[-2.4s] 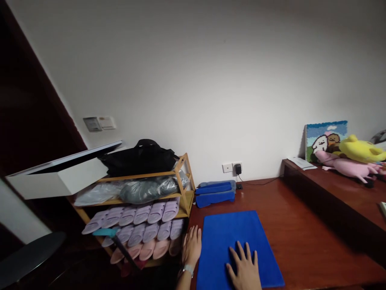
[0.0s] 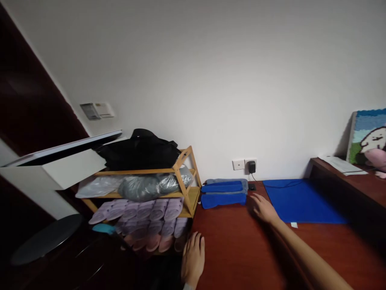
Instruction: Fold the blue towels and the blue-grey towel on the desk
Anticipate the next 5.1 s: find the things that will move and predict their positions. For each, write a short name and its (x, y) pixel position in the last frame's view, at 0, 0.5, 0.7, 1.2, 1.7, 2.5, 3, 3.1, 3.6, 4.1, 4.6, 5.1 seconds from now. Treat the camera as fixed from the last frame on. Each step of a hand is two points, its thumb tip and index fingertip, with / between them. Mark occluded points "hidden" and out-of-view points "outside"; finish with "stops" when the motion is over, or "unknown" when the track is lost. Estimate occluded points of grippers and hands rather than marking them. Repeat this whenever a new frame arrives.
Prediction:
blue towel: (223, 200) (227, 218) (246, 260) outside outside outside outside outside (266, 283) (272, 289) outside (280, 288)
left hand: (200, 241)/(201, 234) (201, 242)/(202, 234) (199, 243)/(202, 233) outside outside/(244, 289) outside outside outside outside outside outside outside
right hand: (258, 206)/(253, 196) (250, 235)/(244, 223) (277, 263)/(268, 246) outside outside outside outside outside outside outside outside outside

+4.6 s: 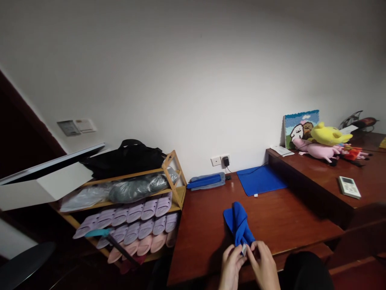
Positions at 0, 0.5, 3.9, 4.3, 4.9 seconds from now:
right hand: (246, 248)/(248, 252) (247, 253)/(248, 249) (297, 232)/(292, 226) (284, 213)/(281, 211) (273, 203)/(272, 197)

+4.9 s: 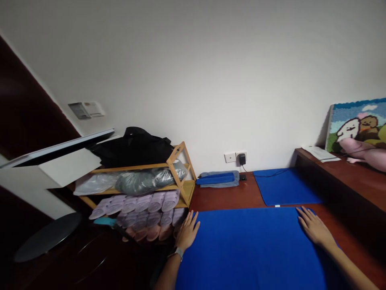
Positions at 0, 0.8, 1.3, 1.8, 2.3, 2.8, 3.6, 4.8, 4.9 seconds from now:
blue towel: (252, 246) (260, 249) (253, 247) (253, 246) (259, 248) (251, 246) (261, 250) stops
right hand: (299, 219)/(296, 209) (222, 224)/(224, 211) (288, 218)/(288, 208) unknown

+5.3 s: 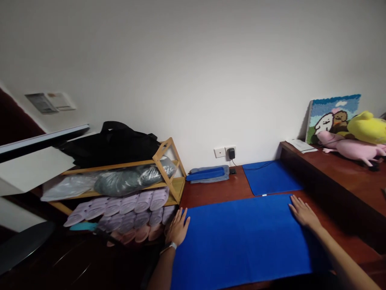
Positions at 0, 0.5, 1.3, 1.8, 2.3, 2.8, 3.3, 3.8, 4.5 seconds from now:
right hand: (287, 206)/(288, 198) (244, 208)/(244, 198) (290, 203)/(290, 196) (218, 240)/(218, 222) (255, 235)/(258, 220) (308, 236)/(300, 217) (220, 238)/(222, 221) (296, 215)/(298, 205) (223, 214)/(224, 202)

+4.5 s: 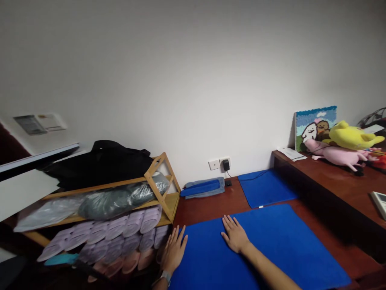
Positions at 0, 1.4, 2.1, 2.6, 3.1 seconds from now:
blue towel: (249, 251) (249, 253) (243, 251) (238, 248) (240, 249)
left hand: (186, 236)/(184, 225) (186, 235)/(185, 225) (185, 235)/(184, 224) (322, 271)/(313, 261) unknown
right hand: (221, 231)/(221, 218) (261, 221)/(260, 210) (292, 209)/(285, 203) stops

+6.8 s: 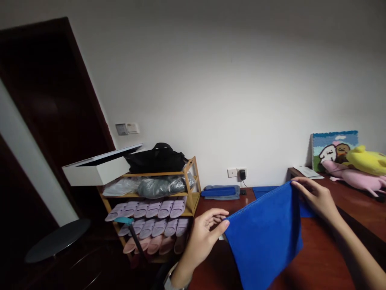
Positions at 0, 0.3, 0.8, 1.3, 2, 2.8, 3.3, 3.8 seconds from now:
blue towel: (266, 233) (250, 231) (243, 215) (246, 222) (248, 238) (234, 249) (233, 248) (233, 244)
left hand: (228, 222)/(227, 215) (210, 210)/(211, 206) (208, 187)/(206, 182) (213, 191)/(209, 188) (211, 208)/(209, 209) (195, 272)/(202, 259) (221, 267)/(223, 250) (227, 249)/(228, 236)
right hand: (292, 184)/(291, 182) (272, 186)/(272, 186) (273, 188)/(272, 189) (286, 195)/(284, 194) (252, 188)/(253, 192) (255, 250)/(254, 236) (259, 257)/(259, 244) (250, 222)/(253, 215)

